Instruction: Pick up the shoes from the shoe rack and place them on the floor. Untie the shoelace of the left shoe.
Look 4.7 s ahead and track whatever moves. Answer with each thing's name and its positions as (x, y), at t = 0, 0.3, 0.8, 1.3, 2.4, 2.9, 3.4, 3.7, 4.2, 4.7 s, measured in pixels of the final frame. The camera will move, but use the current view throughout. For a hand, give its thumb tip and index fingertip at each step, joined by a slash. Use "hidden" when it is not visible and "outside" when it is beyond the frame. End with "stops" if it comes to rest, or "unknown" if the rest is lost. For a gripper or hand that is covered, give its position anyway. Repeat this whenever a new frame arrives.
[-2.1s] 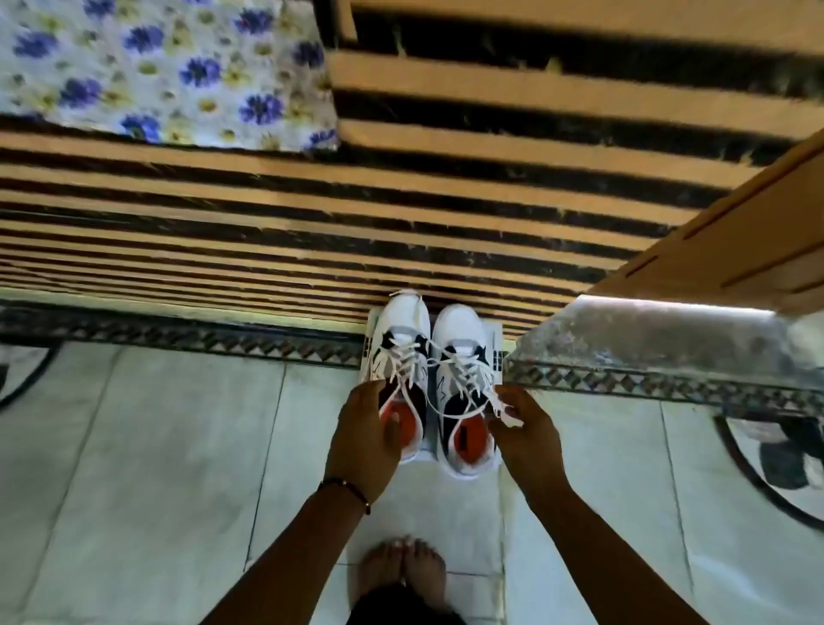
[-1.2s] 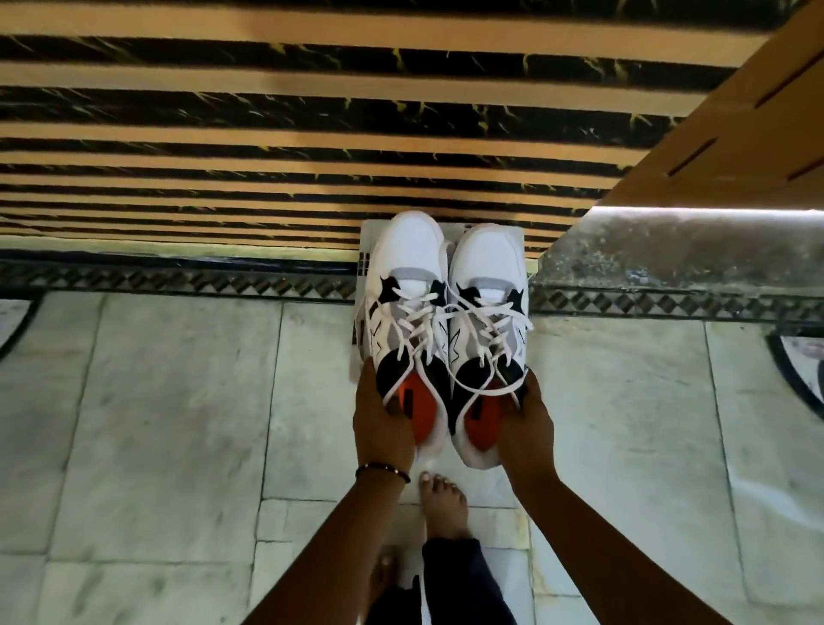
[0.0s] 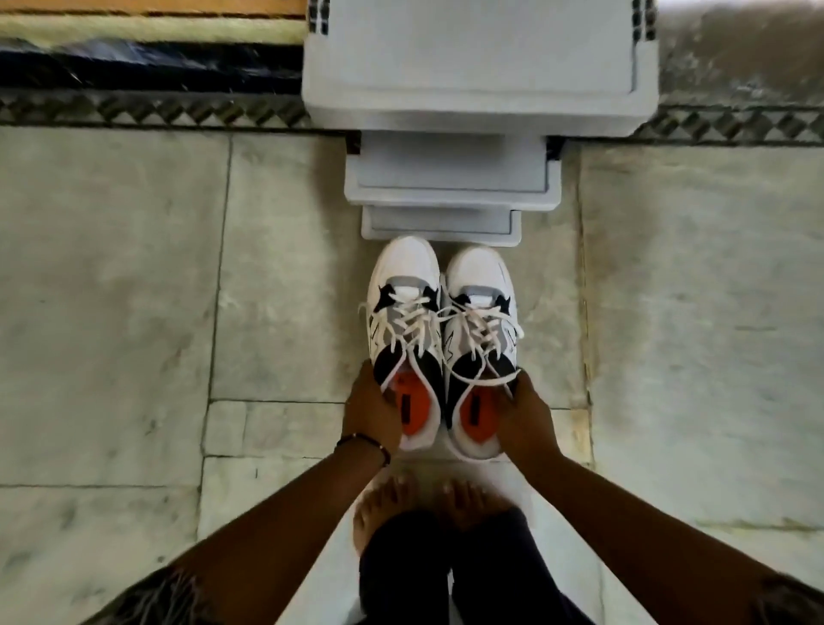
white and black sneaker with laces: (406, 343) (403, 342) (406, 358) (403, 398) (399, 410) (395, 410) (396, 411) (398, 413) (399, 413) (399, 402)
white and black sneaker with laces: (480, 350) (468, 346) (468, 370) stops
left hand: (396, 373)/(398, 353) (397, 379)/(394, 349) (399, 383)/(393, 363) (400, 423)/(391, 390) (362, 323)/(380, 329) (381, 312)/(395, 311) (377, 324)/(391, 328) (400, 353)/(419, 349) (411, 350)/(405, 327) (354, 317)/(372, 302)
right hand: (491, 378)/(492, 365) (480, 382)/(483, 360) (475, 399)/(478, 385) (456, 425)/(444, 426) (432, 319)/(417, 300) (382, 348)/(372, 334) (403, 313)/(400, 337) (411, 309)/(397, 320) (414, 345)/(403, 337) (438, 306)/(426, 310)

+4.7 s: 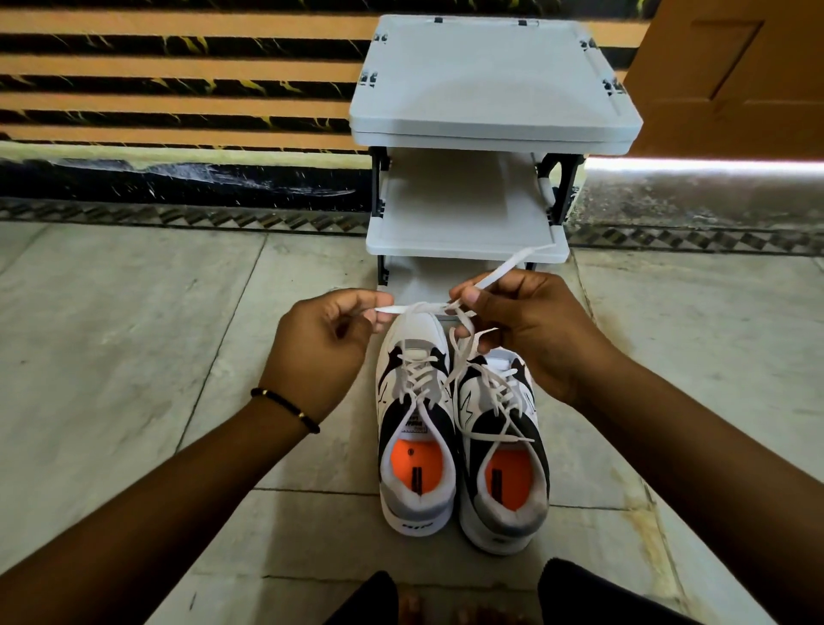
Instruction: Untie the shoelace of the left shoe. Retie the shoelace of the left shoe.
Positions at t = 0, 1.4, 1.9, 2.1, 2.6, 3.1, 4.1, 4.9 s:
white and black sneaker with laces: (416, 423) (414, 425) (416, 420) (417, 421) (414, 426) (413, 426) (416, 435) (416, 440)
left hand: (371, 308)/(392, 294) (400, 365)/(406, 364) (344, 374)/(361, 383) (347, 400)/(351, 402) (385, 404)/(405, 392) (374, 398)/(384, 403) (390, 394)/(412, 406) (410, 421)/(431, 416)
right hand: (464, 293)/(452, 295) (429, 359)/(425, 366) (485, 361)/(477, 363) (501, 384)/(494, 385) (440, 409)/(436, 416) (441, 405)/(441, 410) (428, 385)/(417, 390) (427, 403)/(406, 379)

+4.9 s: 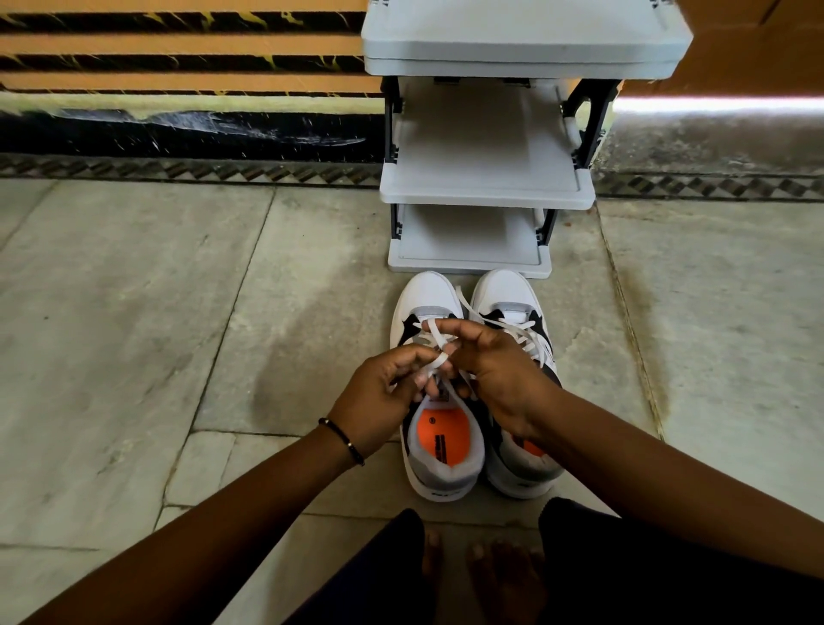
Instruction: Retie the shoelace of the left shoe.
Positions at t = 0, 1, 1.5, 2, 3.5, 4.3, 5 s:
left hand: (429, 369)/(451, 363) (432, 366)/(426, 369) (423, 362)/(421, 369) (437, 366)/(434, 342) (419, 344)/(436, 348) (388, 360)/(370, 353) (413, 353)/(382, 327)
right hand: (445, 351)/(424, 328) (432, 376)/(440, 375) (444, 355)/(439, 350) (445, 360)/(438, 361) (432, 357)/(444, 345) (480, 371)/(474, 350) (500, 375)/(509, 364)

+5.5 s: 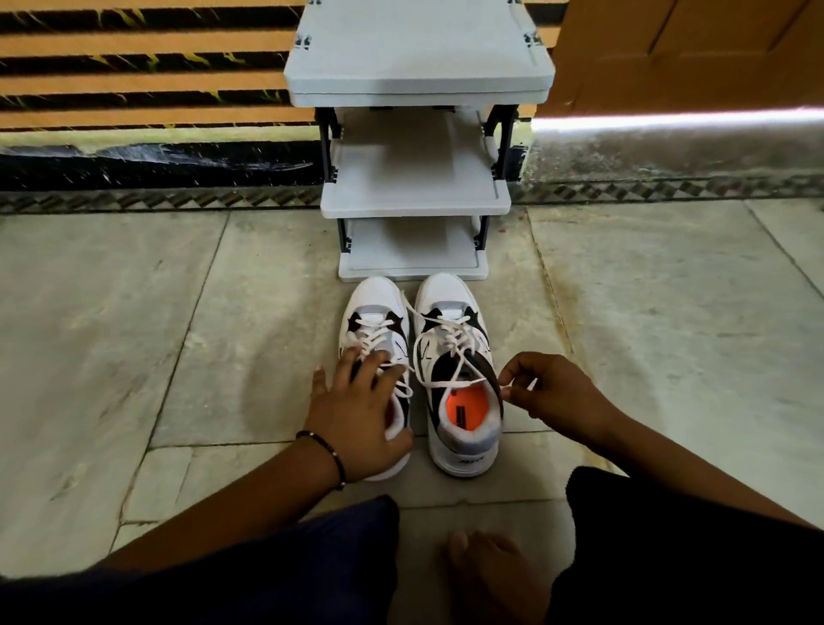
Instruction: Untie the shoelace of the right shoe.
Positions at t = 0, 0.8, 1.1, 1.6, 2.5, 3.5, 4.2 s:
left hand: (413, 433)/(406, 367) (454, 331)/(468, 338) (444, 293)/(469, 290) (445, 319)/(463, 310) (451, 346)/(464, 358) (436, 307)/(450, 307) (338, 322)/(354, 327)
right hand: (501, 387)/(499, 386) (479, 329)/(472, 345) (468, 321)/(454, 331) (455, 327)/(448, 336) (470, 339)/(455, 338) (477, 324)/(463, 321) (552, 332)/(570, 352)

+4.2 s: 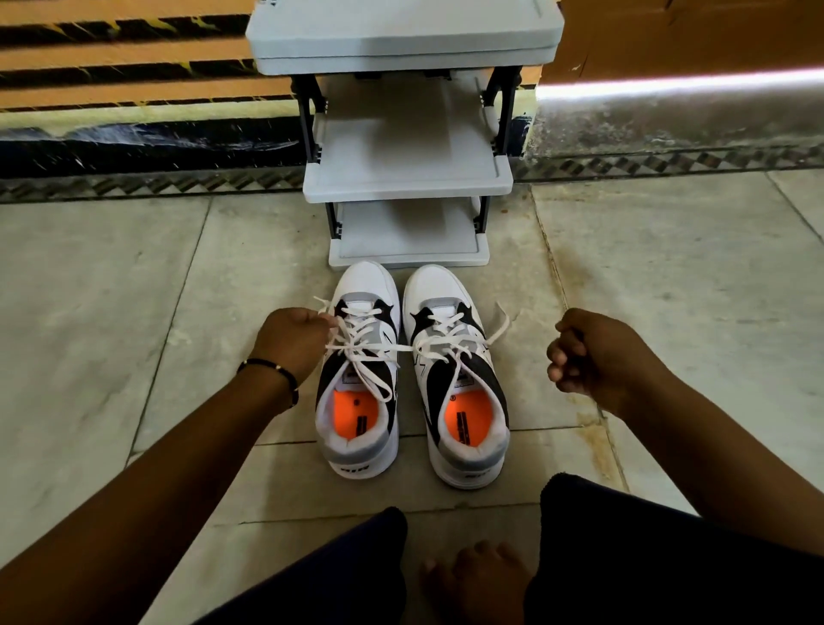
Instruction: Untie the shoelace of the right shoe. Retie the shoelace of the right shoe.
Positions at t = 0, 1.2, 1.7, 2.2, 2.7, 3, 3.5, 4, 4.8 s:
white and black sneaker with laces: (455, 375) (454, 378) (454, 376) (454, 376) (455, 377) (455, 377) (456, 378) (455, 385) (456, 392)
left hand: (324, 320)/(342, 324) (415, 338)/(435, 339) (390, 360)/(405, 358) (390, 353)/(399, 360) (418, 320)/(432, 347) (423, 320)/(439, 330) (446, 341)/(472, 333) (459, 360)/(450, 337) (450, 358)/(452, 364)
right hand: (559, 327)/(579, 351) (486, 343)/(478, 341) (507, 349)/(501, 353) (507, 349)/(502, 354) (484, 324)/(481, 341) (473, 321)/(456, 322) (465, 344)/(450, 319) (465, 367)/(450, 352) (454, 359)/(439, 350)

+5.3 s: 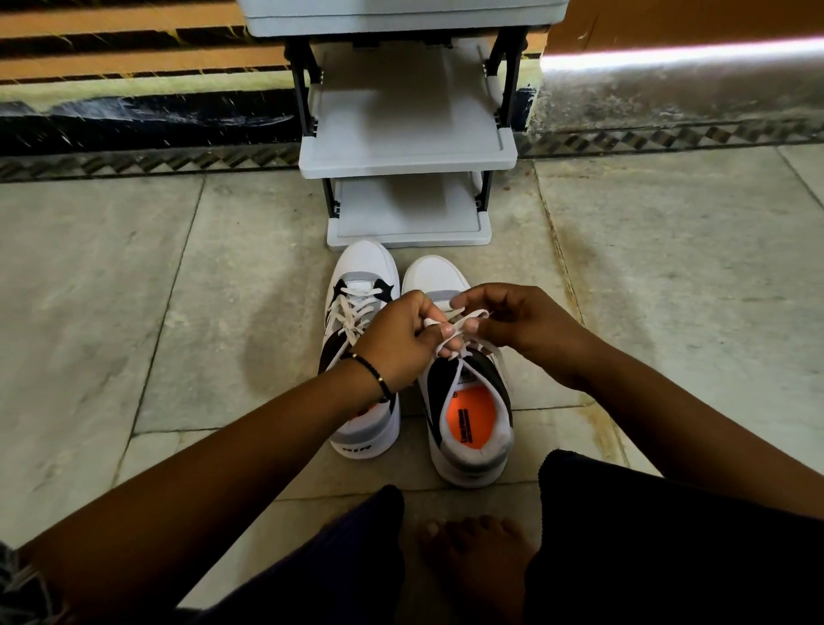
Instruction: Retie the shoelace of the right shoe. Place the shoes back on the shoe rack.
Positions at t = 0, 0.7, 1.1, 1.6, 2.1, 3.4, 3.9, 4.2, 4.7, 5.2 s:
white and black sneaker with laces: (360, 348) (360, 348) (360, 348) (360, 348) (360, 348) (360, 348) (352, 358) (354, 364) (362, 318) (329, 271)
white and black sneaker with laces: (458, 370) (457, 371) (456, 371) (456, 372) (455, 371) (444, 366) (444, 368) (437, 361) (442, 335) (427, 293)
left hand: (451, 321)/(447, 322) (443, 313)/(452, 307) (451, 321)/(450, 307) (459, 349)/(472, 302) (445, 328)/(466, 320) (386, 330)/(388, 334) (362, 399)/(329, 330) (364, 418)/(334, 332) (368, 331)/(352, 292) (331, 284)/(312, 274)
right hand: (467, 325)/(452, 311) (463, 326)/(456, 327) (480, 350)/(463, 345) (462, 341)/(454, 338) (459, 333)/(470, 333) (516, 341)/(516, 333) (458, 391)/(466, 357) (452, 367)/(449, 330) (447, 351)/(458, 311) (443, 304)/(455, 269)

